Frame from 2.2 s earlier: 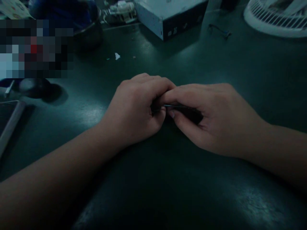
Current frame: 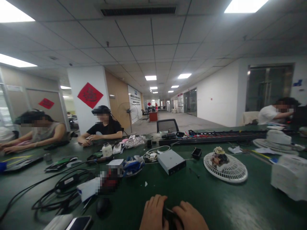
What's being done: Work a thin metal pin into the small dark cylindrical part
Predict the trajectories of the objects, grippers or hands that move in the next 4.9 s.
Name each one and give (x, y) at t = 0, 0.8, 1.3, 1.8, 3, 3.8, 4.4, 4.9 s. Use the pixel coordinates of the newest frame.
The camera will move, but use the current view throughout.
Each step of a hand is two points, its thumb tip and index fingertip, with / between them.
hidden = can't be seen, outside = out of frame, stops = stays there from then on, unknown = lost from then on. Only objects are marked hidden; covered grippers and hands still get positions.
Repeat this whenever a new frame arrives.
thin metal pin tool with dark handle: (174, 215) (177, 207) (180, 208) (186, 197) (186, 201) (188, 193) (182, 204) (171, 219)
small dark cylindrical part: (166, 215) (147, 221) (147, 221) (147, 221) (147, 221) (147, 221) (138, 229) outside
small round dark cap: hidden (175, 211) (175, 211) (175, 211) (175, 211) (175, 211) (175, 211) (172, 218)
right hand: (178, 221)/(171, 214) (179, 213)/(172, 206) (183, 214)/(178, 203) (193, 206)/(183, 191) (191, 207)/(181, 194) (189, 204)/(184, 196) (177, 208)/(178, 213) (168, 222)/(167, 223)

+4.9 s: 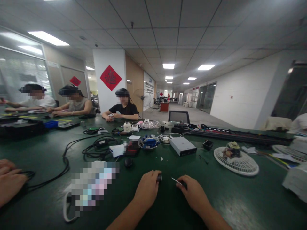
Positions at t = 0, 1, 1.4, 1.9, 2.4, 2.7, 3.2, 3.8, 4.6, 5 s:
thin metal pin tool with dark handle: (181, 183) (183, 182) (183, 183) (181, 184) (180, 190) (180, 190) (180, 191) (181, 194) (181, 189) (179, 193)
small dark cylindrical part: (159, 177) (169, 184) (168, 185) (167, 179) (162, 180) (162, 181) stops
small round dark cap: (181, 183) (175, 191) (174, 192) (170, 185) (166, 186) (166, 186) (167, 187) (167, 188) (171, 190) (172, 192)
left hand: (157, 182)/(161, 172) (168, 198)/(176, 190) (169, 199)/(177, 190) (165, 192)/(172, 182) (160, 189)/(167, 182) (160, 190)/(168, 184) stops
right hand: (178, 184)/(177, 185) (175, 192)/(176, 190) (175, 190)/(176, 189) (178, 186)/(175, 182) (178, 191)/(170, 188) (178, 191)/(170, 188) (178, 191)/(170, 189) (177, 193)/(169, 191) (178, 189)/(179, 193) (175, 195)/(173, 192)

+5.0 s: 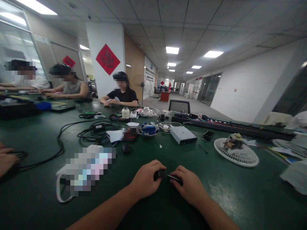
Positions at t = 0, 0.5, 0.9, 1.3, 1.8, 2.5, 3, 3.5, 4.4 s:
small dark cylindrical part: (162, 174) (164, 180) (165, 180) (165, 179) (165, 177) (169, 181) (162, 169) (162, 172) (163, 172)
small round dark cap: (170, 179) (170, 181) (171, 180) (172, 179) (169, 178) (167, 173) (166, 169) (169, 177) hidden
left hand: (159, 178)/(168, 171) (164, 186)/(171, 179) (164, 188)/(172, 179) (164, 187)/(172, 179) (165, 185)/(172, 176) (167, 187)/(175, 178) (161, 175)/(166, 166) (161, 176)/(168, 170) (162, 178)/(168, 170)
right hand: (173, 181)/(170, 178) (173, 180)/(169, 174) (174, 179)/(173, 178) (175, 181)/(171, 178) (174, 176)/(170, 176) (175, 181)/(173, 179) (176, 175)/(171, 174) (176, 178)/(171, 177) (176, 179)/(171, 174)

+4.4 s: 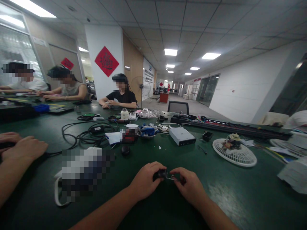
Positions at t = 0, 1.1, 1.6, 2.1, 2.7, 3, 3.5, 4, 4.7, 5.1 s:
thin metal pin tool with dark handle: (178, 180) (177, 179) (177, 175) (179, 175) (178, 179) (178, 180) (178, 171) (172, 168) stops
small dark cylindrical part: (162, 174) (166, 182) (163, 172) (162, 169) (162, 172) (162, 173) (160, 167) (160, 166) (164, 175) (165, 180)
small round dark cap: hidden hidden (166, 172) (165, 169) (165, 174) (168, 175) (173, 194) (171, 186) (169, 176) (169, 180)
left hand: (161, 180)/(167, 172) (165, 188)/(174, 180) (161, 177)/(168, 167) (158, 173)/(165, 164) (159, 177)/(167, 170) (159, 178)/(168, 171) (158, 172)/(164, 163) (159, 171)/(163, 161) (162, 184)/(169, 171) (164, 188)/(171, 176)
right hand: (176, 180)/(170, 175) (173, 181)/(172, 180) (174, 176)/(172, 174) (177, 174)/(173, 173) (174, 179)/(169, 178) (175, 180)/(169, 179) (179, 173)/(173, 170) (169, 195)/(169, 186) (172, 180)/(169, 180) (173, 181)/(170, 182)

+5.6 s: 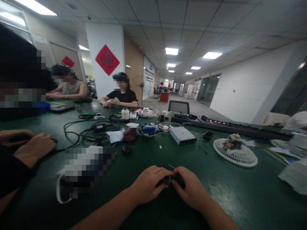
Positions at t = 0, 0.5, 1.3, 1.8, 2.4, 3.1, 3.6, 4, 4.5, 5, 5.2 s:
thin metal pin tool with dark handle: (172, 167) (172, 167) (171, 167) (177, 165) (178, 175) (178, 175) (176, 180) (177, 176) (177, 177) (177, 181) (177, 178)
small dark cylindrical part: (167, 180) (166, 179) (167, 177) (160, 167) (159, 167) (160, 168) (161, 171) stops
small round dark cap: (171, 181) (170, 180) (170, 177) (163, 167) (163, 167) (163, 169) (163, 171) (164, 172) (164, 171) (168, 180) (168, 180)
left hand: (166, 188)/(175, 177) (165, 186)/(174, 178) (164, 182)/(173, 173) (159, 172)/(163, 160) (159, 172)/(163, 161) (158, 174)/(164, 164) (157, 175)/(165, 168) (158, 175)/(167, 169) (160, 176)/(166, 167) (159, 176)/(168, 167) (159, 174)/(166, 165)
right hand: (175, 183)/(173, 179) (174, 182)/(172, 177) (173, 178)/(172, 171) (181, 169)/(178, 171) (176, 176)/(174, 176) (175, 176)/(171, 175) (174, 179)/(169, 178) (175, 175)/(170, 174) (175, 176)/(170, 176) (173, 179)/(169, 179) (174, 177)/(174, 181)

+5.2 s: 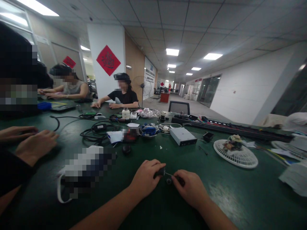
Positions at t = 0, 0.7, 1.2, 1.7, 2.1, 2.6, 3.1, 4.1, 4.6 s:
thin metal pin tool with dark handle: (177, 179) (174, 180) (180, 179) (183, 177) (183, 176) (181, 177) (180, 182) (177, 174) (178, 176)
small dark cylindrical part: (161, 172) (161, 173) (165, 178) (166, 179) (166, 179) (166, 179) (165, 180) (166, 177) (160, 170)
small round dark cap: (169, 181) (170, 182) (171, 179) (173, 176) (172, 178) (171, 178) (170, 180) (170, 177) (163, 171)
left hand: (159, 175)/(166, 165) (162, 178)/(165, 168) (166, 187)/(171, 176) (166, 189)/(172, 177) (166, 188)/(171, 178) (165, 187)/(171, 177) (166, 187)/(171, 179) (166, 183)/(172, 176) (158, 174)/(165, 168)
right hand: (174, 177)/(174, 181) (174, 187)/(175, 188) (176, 180)/(183, 186) (175, 176)/(182, 183) (176, 178)/(180, 182) (175, 179)/(177, 183) (173, 182)/(182, 190) (173, 180)/(177, 181) (176, 177)/(173, 178)

